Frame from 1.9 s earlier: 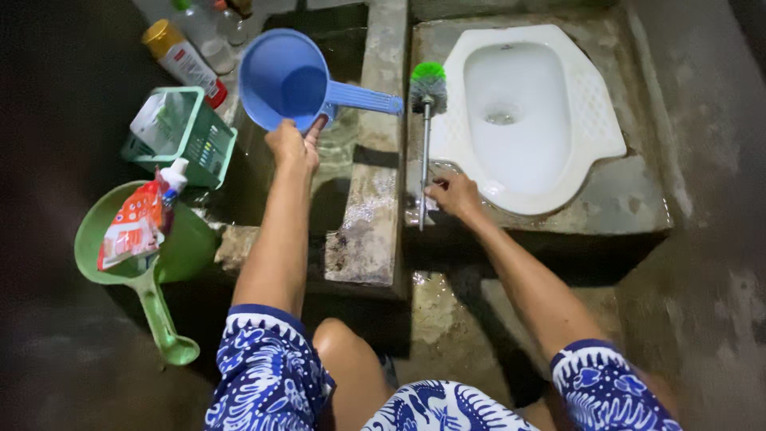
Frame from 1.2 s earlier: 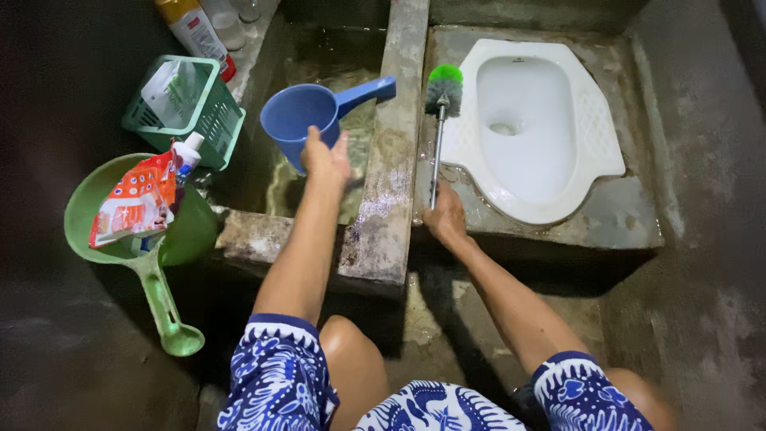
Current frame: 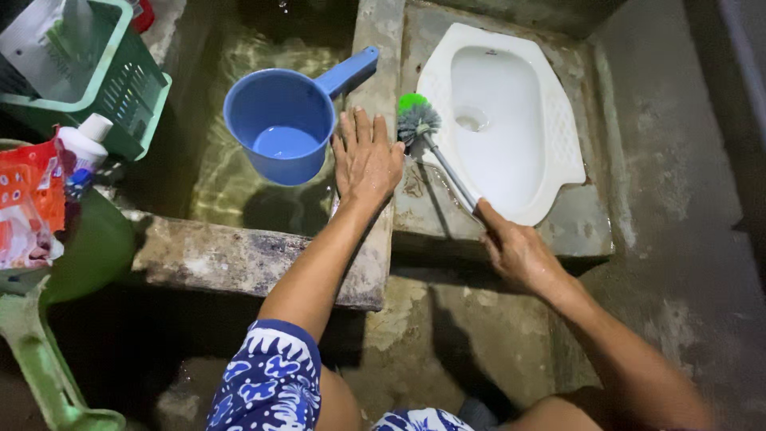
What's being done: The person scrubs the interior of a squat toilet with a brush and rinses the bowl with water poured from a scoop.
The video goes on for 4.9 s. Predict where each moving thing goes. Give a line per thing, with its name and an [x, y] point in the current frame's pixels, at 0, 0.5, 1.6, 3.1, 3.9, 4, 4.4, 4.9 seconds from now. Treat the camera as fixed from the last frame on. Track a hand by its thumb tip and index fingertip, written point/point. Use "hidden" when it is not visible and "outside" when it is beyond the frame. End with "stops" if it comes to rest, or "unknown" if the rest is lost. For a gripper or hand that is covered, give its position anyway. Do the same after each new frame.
green and grey toilet brush: [433, 146] [430, 125] [449, 115] [464, 138] [483, 132] [480, 146] [474, 119] [468, 113]
left hand: [400, 148]/[375, 116] [393, 141]/[370, 108] [392, 135]/[375, 105] [381, 137]/[362, 105] [383, 138]/[363, 106] [386, 139]/[366, 106] stops
right hand: [481, 233]/[480, 196] [481, 214]/[469, 183] [479, 189]/[473, 164] [510, 216]/[493, 188] [524, 214]/[510, 176] [530, 225]/[512, 198] [514, 200]/[499, 175] [499, 198]/[491, 163]

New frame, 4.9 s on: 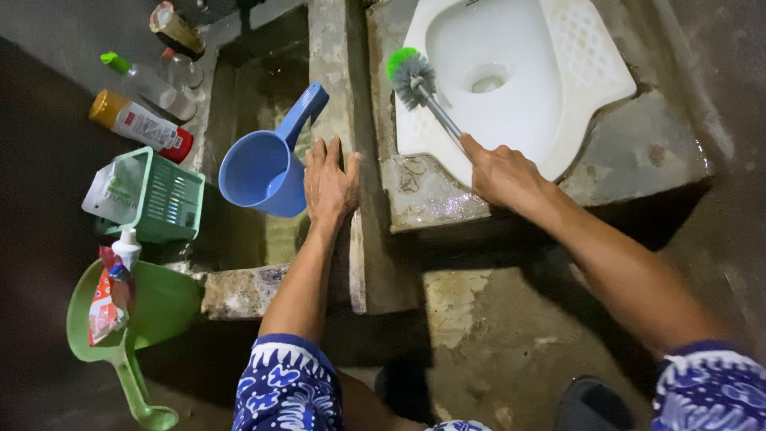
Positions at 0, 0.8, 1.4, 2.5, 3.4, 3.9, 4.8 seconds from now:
green and grey toilet brush: [427, 97] [445, 138] [435, 126] [429, 144] [424, 115] [424, 116] [428, 145]
left hand: [356, 156]/[333, 135] [370, 164]/[347, 144] [375, 166]/[349, 146] [385, 167]/[360, 148] stops
right hand: [488, 168]/[468, 135] [537, 227]/[515, 187] [511, 209]/[493, 173] [495, 233]/[480, 191] [478, 189]/[467, 155] [477, 195]/[466, 157] [490, 239]/[477, 197]

